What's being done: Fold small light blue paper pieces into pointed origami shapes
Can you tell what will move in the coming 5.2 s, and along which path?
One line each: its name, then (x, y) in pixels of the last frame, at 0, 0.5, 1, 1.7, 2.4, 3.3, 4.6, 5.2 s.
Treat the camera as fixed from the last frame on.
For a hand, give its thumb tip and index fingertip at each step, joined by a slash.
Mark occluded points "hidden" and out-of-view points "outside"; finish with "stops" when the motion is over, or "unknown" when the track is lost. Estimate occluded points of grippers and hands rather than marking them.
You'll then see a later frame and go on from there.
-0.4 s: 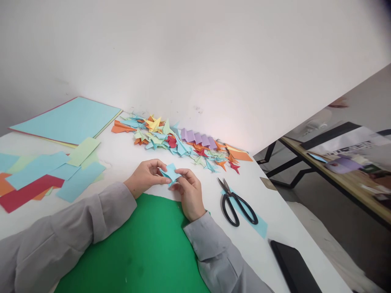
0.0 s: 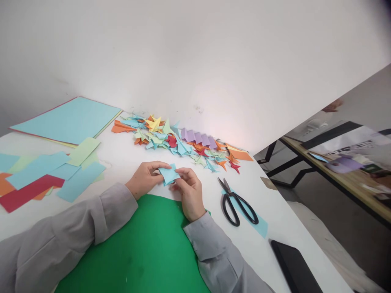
folded light blue origami paper: (169, 175) (168, 179) (169, 178) (168, 181) (169, 182) (168, 184) (168, 183) (175, 180)
left hand: (168, 177)/(173, 169) (169, 176)/(172, 173) (169, 176)/(171, 172) (168, 176)/(167, 176) (169, 175)/(172, 176) (168, 167)/(174, 170) (169, 174)/(171, 176) (170, 171)/(172, 171)
right hand: (176, 178)/(177, 172) (173, 180)/(173, 175) (173, 180)/(176, 170) (172, 179)/(169, 176) (168, 179)/(167, 179) (169, 180)/(167, 179) (166, 182)/(168, 185) (174, 177)/(173, 177)

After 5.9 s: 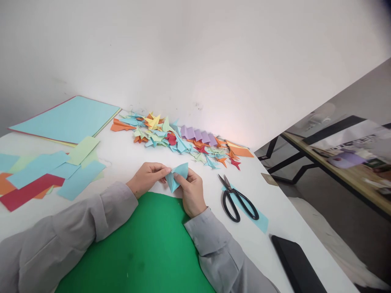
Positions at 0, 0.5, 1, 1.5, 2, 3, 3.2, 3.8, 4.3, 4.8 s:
left hand: (173, 169)/(171, 179) (175, 172)/(172, 177) (174, 176)/(171, 175) (171, 174)/(171, 176) (171, 176)/(171, 175) (168, 174)/(171, 173) (169, 174)/(170, 175) (173, 178)/(176, 177) (175, 180)/(176, 181) (176, 182)/(174, 184)
right hand: (174, 173)/(174, 174) (172, 174)/(173, 173) (172, 175)/(172, 173) (171, 175)/(172, 174) (171, 175)/(171, 172) (169, 174)/(172, 171) (168, 175)/(171, 172) (168, 179)/(167, 173) (168, 182)/(166, 175) (168, 184)/(165, 175)

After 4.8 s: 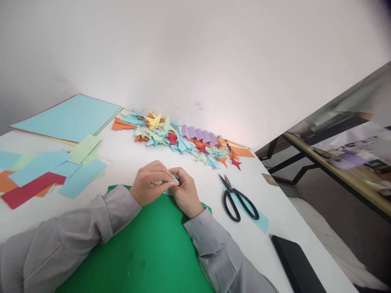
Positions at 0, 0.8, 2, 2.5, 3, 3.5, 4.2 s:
left hand: (178, 183)/(175, 185) (173, 179)/(183, 179) (167, 169)/(177, 172) (170, 174)/(174, 175) (171, 174)/(175, 178) (170, 174)/(175, 175) (170, 176)/(173, 170)
right hand: (170, 184)/(167, 175) (169, 179)/(168, 175) (170, 175)/(171, 173) (170, 176)/(173, 171) (166, 177)/(169, 174) (164, 180)/(164, 176) (170, 176)/(172, 171)

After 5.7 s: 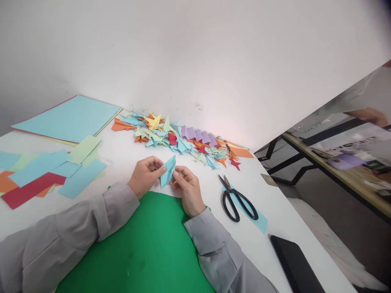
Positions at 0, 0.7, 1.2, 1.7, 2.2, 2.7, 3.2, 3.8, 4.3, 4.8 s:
folded light blue origami paper: (168, 172) (167, 175) (166, 177) (171, 182) (171, 181) (172, 181) (173, 180) (174, 180) (172, 179) (169, 180)
left hand: (170, 170)/(164, 167) (171, 175)/(168, 168) (171, 174)/(167, 168) (167, 176)/(176, 175) (168, 174)/(175, 175) (167, 174)/(174, 174) (168, 170)/(172, 169) (168, 173)/(174, 174) (166, 168)/(169, 171) (175, 176)/(173, 172)

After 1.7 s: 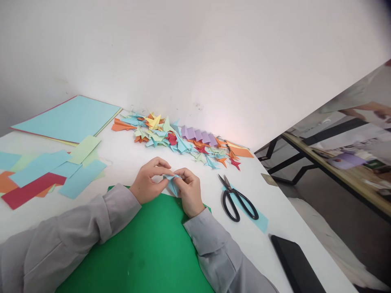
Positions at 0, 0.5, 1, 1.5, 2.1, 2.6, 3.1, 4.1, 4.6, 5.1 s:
left hand: (167, 177)/(176, 175) (168, 175)/(176, 176) (168, 174)/(174, 174) (168, 171)/(173, 170) (169, 173)/(174, 174) (166, 168)/(169, 172) (175, 176)/(173, 172) (169, 165)/(170, 174) (169, 164)/(169, 172) (166, 160)/(170, 172)

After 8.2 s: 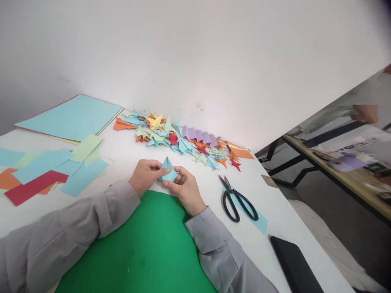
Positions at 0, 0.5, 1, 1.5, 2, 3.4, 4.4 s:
folded light blue origami paper: (168, 171) (167, 169) (167, 171) (165, 167) (168, 169) (169, 177) (170, 181)
left hand: (172, 169)/(167, 174) (172, 168)/(167, 171) (172, 167)/(168, 171) (170, 166)/(165, 169) (171, 168)/(170, 162) (173, 170)/(171, 166) (174, 173)/(172, 165)
right hand: (162, 182)/(167, 170) (163, 183)/(168, 168) (168, 175)/(169, 167) (164, 181)/(168, 167) (172, 170)/(173, 168) (173, 171)/(174, 180) (173, 171)/(177, 186)

